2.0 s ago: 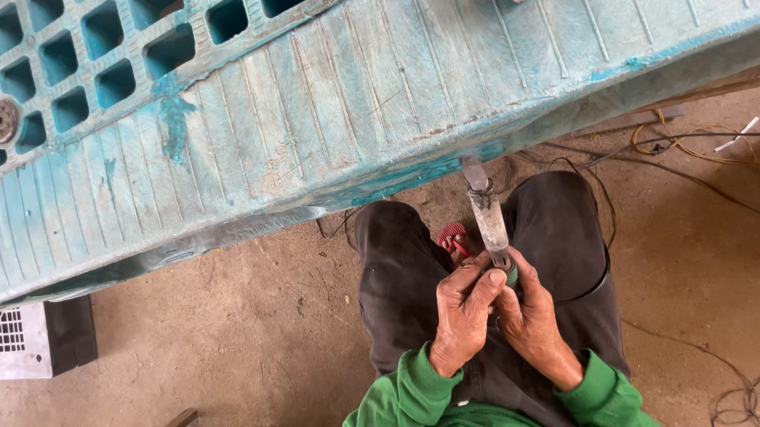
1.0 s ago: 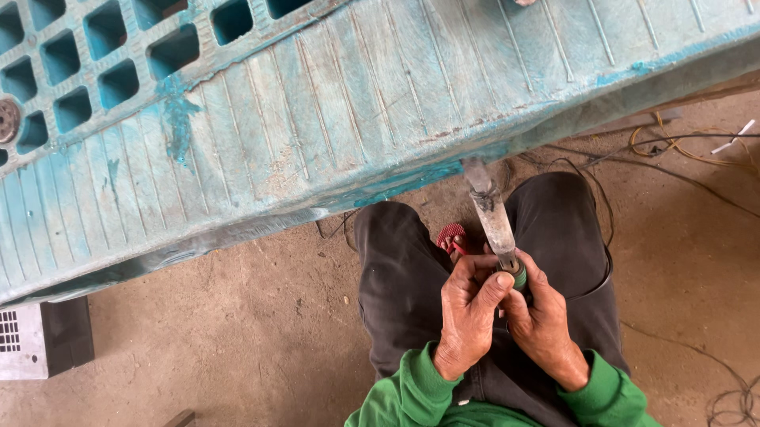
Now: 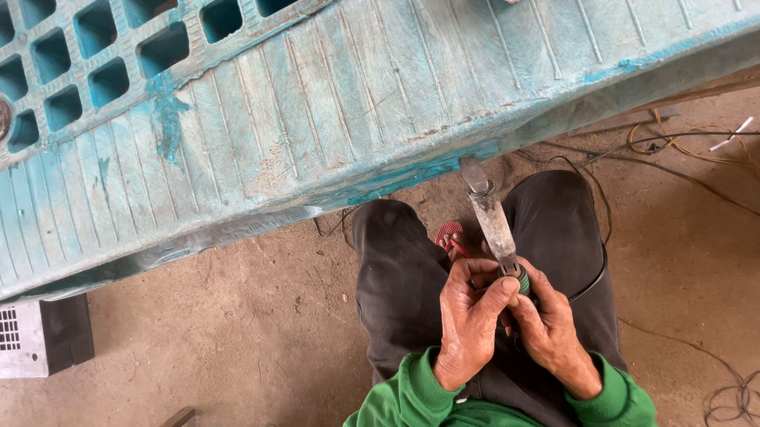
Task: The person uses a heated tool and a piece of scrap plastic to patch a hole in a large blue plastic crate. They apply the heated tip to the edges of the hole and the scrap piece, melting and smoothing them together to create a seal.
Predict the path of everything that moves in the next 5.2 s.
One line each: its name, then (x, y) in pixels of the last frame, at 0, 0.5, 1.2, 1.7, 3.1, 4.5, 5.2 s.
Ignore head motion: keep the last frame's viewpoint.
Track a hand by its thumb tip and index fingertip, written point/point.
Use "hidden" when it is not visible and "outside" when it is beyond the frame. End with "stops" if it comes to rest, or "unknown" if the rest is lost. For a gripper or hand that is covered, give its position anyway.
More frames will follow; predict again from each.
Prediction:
green-handled soldering iron: (503, 247) (508, 249) (522, 262) (545, 250) (550, 241) (553, 234) (572, 234)
left hand: (508, 282)/(498, 269) (508, 283)/(497, 267) (527, 298)/(517, 281) (556, 293)/(553, 282) (562, 271)/(563, 260) (565, 268)/(568, 263) (581, 269)/(589, 262)
right hand: (511, 296)/(509, 259) (512, 295)/(520, 260) (531, 310)/(535, 272) (568, 310)/(575, 261) (584, 291)/(588, 240) (577, 271)/(597, 216) (598, 278)/(623, 222)

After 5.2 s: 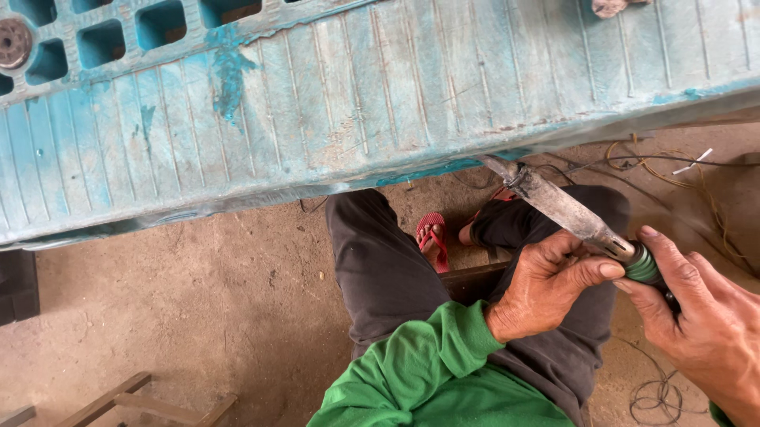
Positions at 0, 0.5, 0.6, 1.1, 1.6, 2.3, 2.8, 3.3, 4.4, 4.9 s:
green-handled soldering iron: (601, 235) (624, 235) (625, 236) (601, 248) (550, 256) (552, 260) (560, 248) (570, 249) (534, 247) (573, 233)
left hand: (608, 268)/(613, 262) (633, 269)/(635, 261) (633, 271)/(636, 262) (615, 287)/(617, 274) (553, 295)/(556, 282) (560, 295)/(559, 281) (567, 282)/(569, 269) (573, 283)/(573, 269) (546, 283)/(548, 269) (583, 267)/(590, 254)
right hand: (621, 278)/(654, 227) (641, 280)/(676, 230) (644, 282)/(673, 233) (625, 302)/(644, 254) (553, 306)/(574, 269) (553, 305)/(574, 268) (563, 290)/(587, 254) (570, 289)/(589, 252) (549, 294)/(561, 252) (589, 273)/(615, 227)

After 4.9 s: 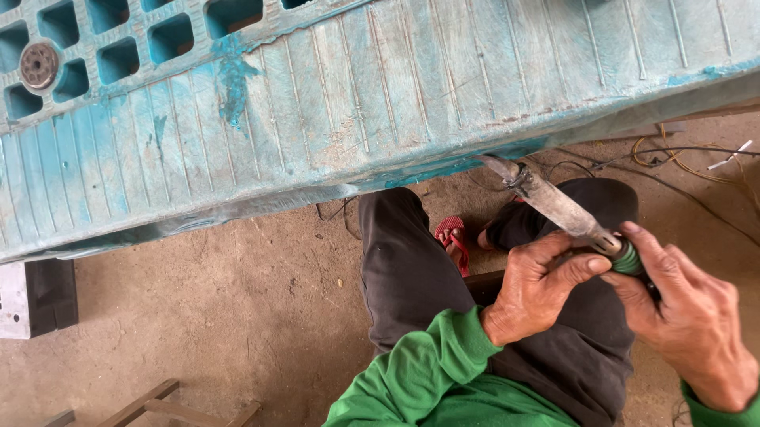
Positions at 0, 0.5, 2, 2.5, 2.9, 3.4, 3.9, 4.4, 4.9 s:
left hand: (600, 264)/(607, 251) (558, 150)/(647, 69) unknown
right hand: (609, 272)/(634, 223) (596, 285)/(590, 247) unknown

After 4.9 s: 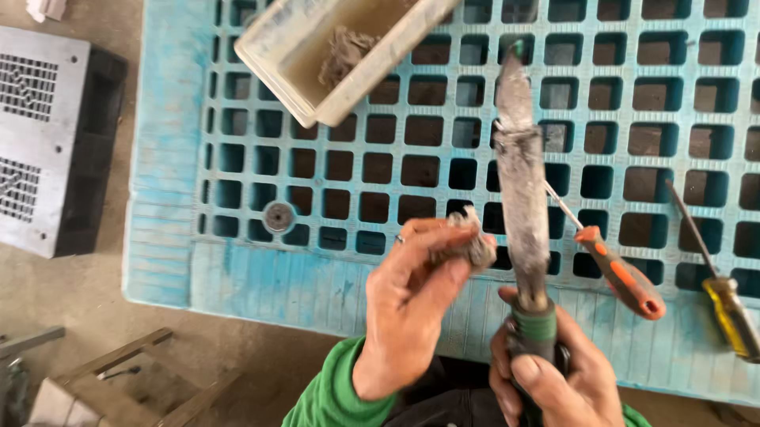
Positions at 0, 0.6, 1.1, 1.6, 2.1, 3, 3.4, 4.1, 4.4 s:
green-handled soldering iron: (530, 267) (543, 390) (532, 413) (539, 420) (539, 418) (546, 422) (539, 416) (525, 391) (531, 390)
crumpled grey rag: (470, 241) (492, 321) (489, 290) (505, 302) (491, 299) (481, 302) (533, 311) (461, 312) (457, 314)
left hand: (465, 259)/(472, 222) (479, 373)/(473, 368) (480, 348)/(476, 349) (500, 366)/(495, 369) (492, 359)/(490, 364) (476, 365)/(469, 360) (518, 376)/(521, 375) (463, 357)/(463, 348) (465, 349)/(466, 335)
right hand: (527, 361)/(509, 291) (512, 426)/(522, 384) outside/(517, 409) outside/(524, 415) outside/(525, 413) outside/(530, 416) outside/(527, 418) (518, 426)/(538, 407) (525, 423)/(545, 404)

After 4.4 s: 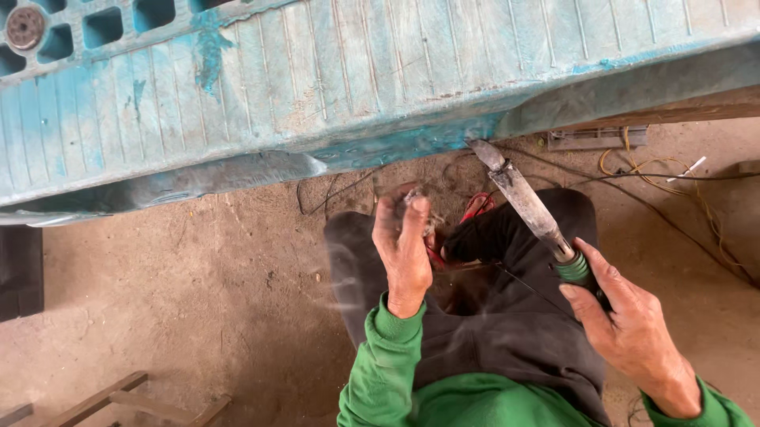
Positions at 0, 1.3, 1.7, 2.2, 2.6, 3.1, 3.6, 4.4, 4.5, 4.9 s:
green-handled soldering iron: (552, 236) (566, 219) (541, 221) (524, 224) (518, 231) (520, 221) (547, 223) (555, 217) (561, 215) (570, 212)
crumpled grey rag: (420, 211) (436, 221) (391, 219) (429, 208) (498, 13) (473, 17) stops
left hand: (420, 197)/(417, 185) (460, 222)/(454, 211) (407, 220)/(388, 195) (444, 203)/(416, 178) (539, 73)/outside (478, 237)/(493, 227) (566, 257)/(575, 239) (577, 249)/(584, 242) (582, 248)/(589, 240) (591, 241)/(598, 233)
right hand: (567, 289)/(581, 242) (591, 259)/(604, 208) (555, 263)/(567, 219) (531, 267)/(544, 228) (523, 274)/(536, 235) (529, 263)/(539, 224) (561, 260)/(573, 222) (577, 259)/(588, 210) (587, 259)/(597, 209) (590, 252)/(602, 202)

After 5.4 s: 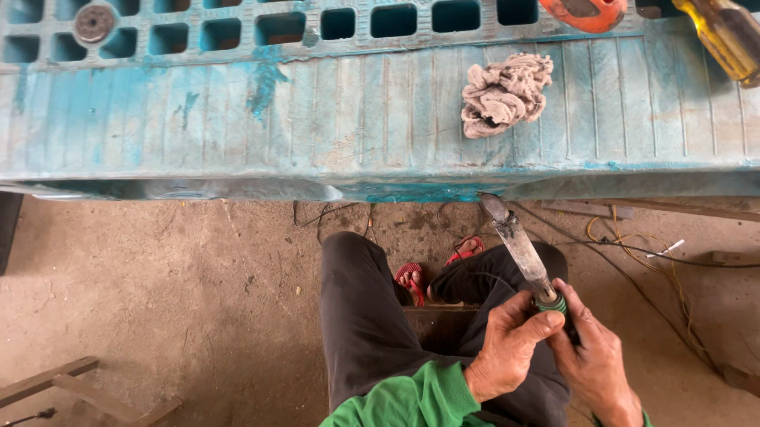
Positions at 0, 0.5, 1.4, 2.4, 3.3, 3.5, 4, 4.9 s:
green-handled soldering iron: (538, 278) (514, 275) (554, 276) (539, 268) (526, 276) (530, 279) (522, 273) (498, 266)
left hand: (555, 317)/(561, 307) (530, 314)/(539, 299) (570, 320)/(581, 311) (555, 309)/(564, 296) (542, 317)/(550, 307) (549, 321)/(556, 313) (538, 316)/(547, 307) (512, 304)/(519, 294)
right hand: (551, 324)/(564, 286) (533, 322)/(548, 276) (575, 333)/(598, 282) (559, 324)/(575, 275) (543, 328)/(564, 274) (548, 335)/(572, 282) (542, 328)/(559, 276) (516, 310)/(525, 267)

